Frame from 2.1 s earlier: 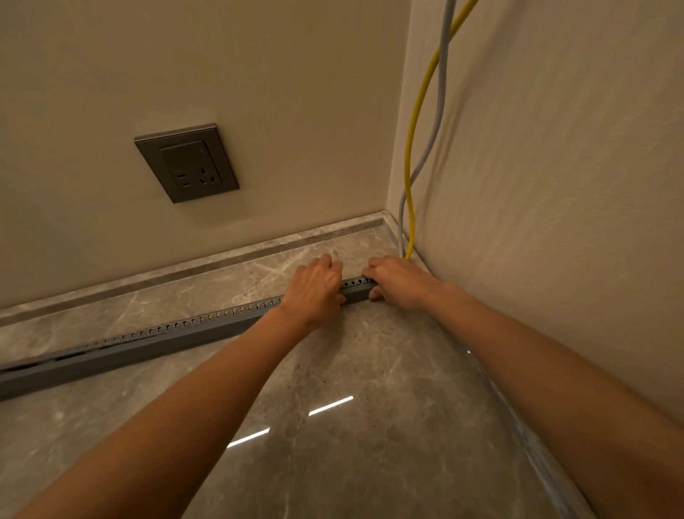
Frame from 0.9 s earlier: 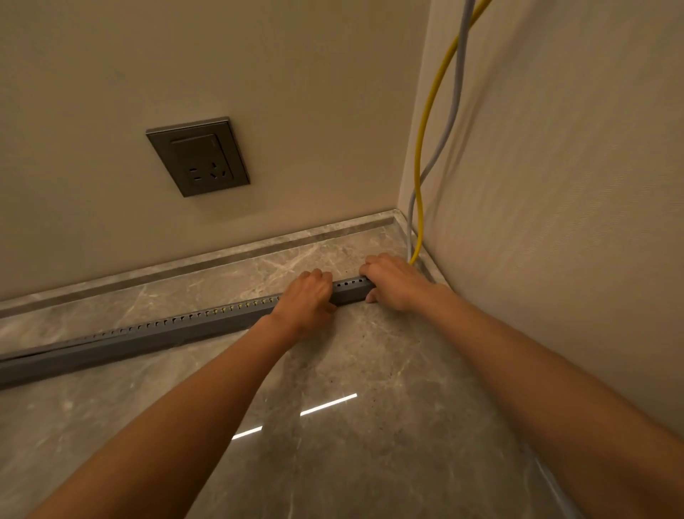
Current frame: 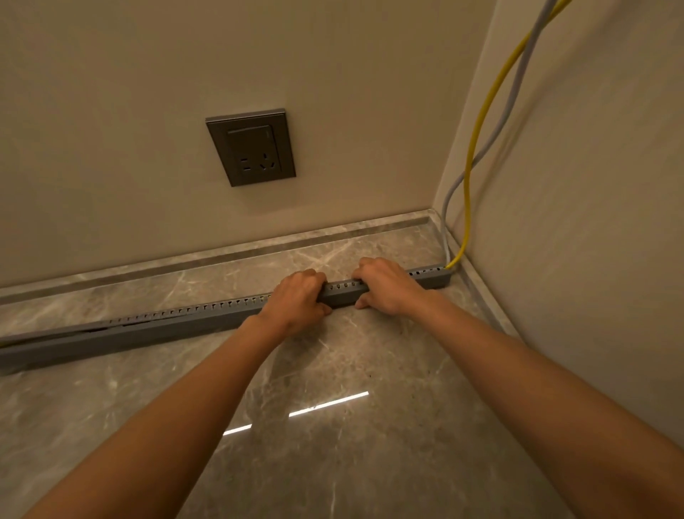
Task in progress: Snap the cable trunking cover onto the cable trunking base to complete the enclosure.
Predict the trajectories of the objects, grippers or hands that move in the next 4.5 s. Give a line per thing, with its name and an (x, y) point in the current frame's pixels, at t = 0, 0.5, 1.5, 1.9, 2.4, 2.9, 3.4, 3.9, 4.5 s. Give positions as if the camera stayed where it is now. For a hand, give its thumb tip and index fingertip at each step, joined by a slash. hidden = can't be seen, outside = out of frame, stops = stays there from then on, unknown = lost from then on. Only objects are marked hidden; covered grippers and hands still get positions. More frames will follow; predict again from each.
long grey slotted cable trunking with cover: (94, 340) (87, 340) (51, 344) (53, 345) (71, 339) (77, 337) (94, 336) (129, 330) (144, 327)
left hand: (330, 303)/(324, 283) (313, 300)/(309, 289) (254, 310)/(249, 294) (201, 326)/(200, 305) (203, 323)/(202, 303) (143, 329)/(144, 310) (135, 338)/(135, 317) (116, 344)/(113, 320) (67, 337)/(70, 327)
right hand: (351, 301)/(355, 281) (336, 301)/(340, 284) (280, 306)/(285, 295) (233, 319)/(240, 299) (230, 318)/(235, 299) (166, 331)/(180, 311) (163, 332)/(178, 308) (140, 337)/(160, 317) (94, 339)/(118, 325)

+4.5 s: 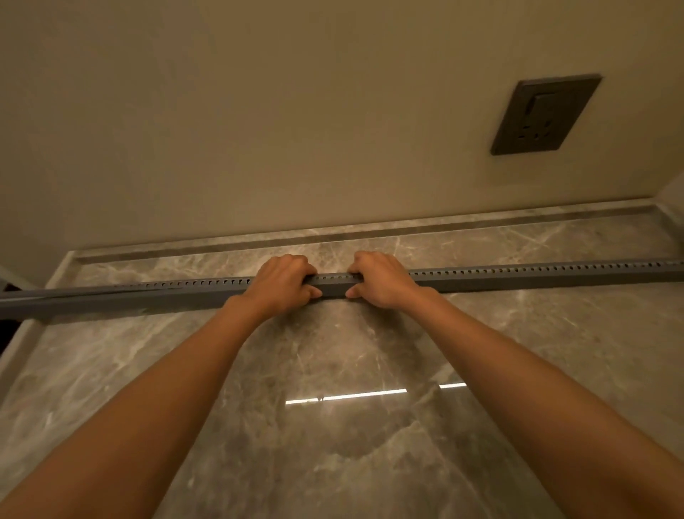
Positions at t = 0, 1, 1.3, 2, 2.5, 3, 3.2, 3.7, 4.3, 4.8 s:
long grey slotted cable trunking with cover: (383, 284) (378, 282) (377, 284) (382, 283) (382, 287) (344, 288) (329, 289) (318, 293) (289, 293) (275, 293)
left hand: (321, 284)/(313, 275) (254, 285)/(251, 272) (248, 290)/(248, 276) (200, 290)/(199, 280) (146, 307)/(145, 292) (143, 304)/(140, 288) (129, 305)/(131, 289) (128, 299)/(132, 287) (69, 303)/(77, 289) (35, 304)/(41, 286)
right hand: (342, 289)/(354, 279) (272, 290)/(282, 282) (270, 297)/(279, 284) (216, 297)/(223, 284) (184, 302)/(198, 287) (167, 303)/(179, 285) (148, 306)/(167, 289) (145, 304)/(166, 287) (86, 305)/(106, 292) (83, 301)/(104, 292)

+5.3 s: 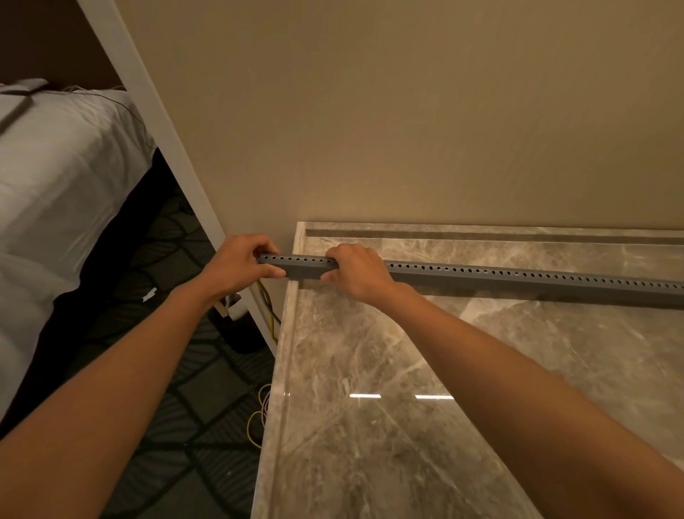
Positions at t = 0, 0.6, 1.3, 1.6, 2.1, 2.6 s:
long grey slotted cable trunking with cover: (609, 289) (672, 297) (607, 284) (610, 275) (605, 246) (622, 245)
left hand: (282, 271)/(279, 257) (419, 272)/(425, 261) (635, 287)/(634, 271) (626, 275)/(617, 268) (607, 255)/(602, 253) (625, 247)/(607, 244)
right hand: (322, 270)/(329, 264) (465, 282)/(464, 262) outside outside outside outside

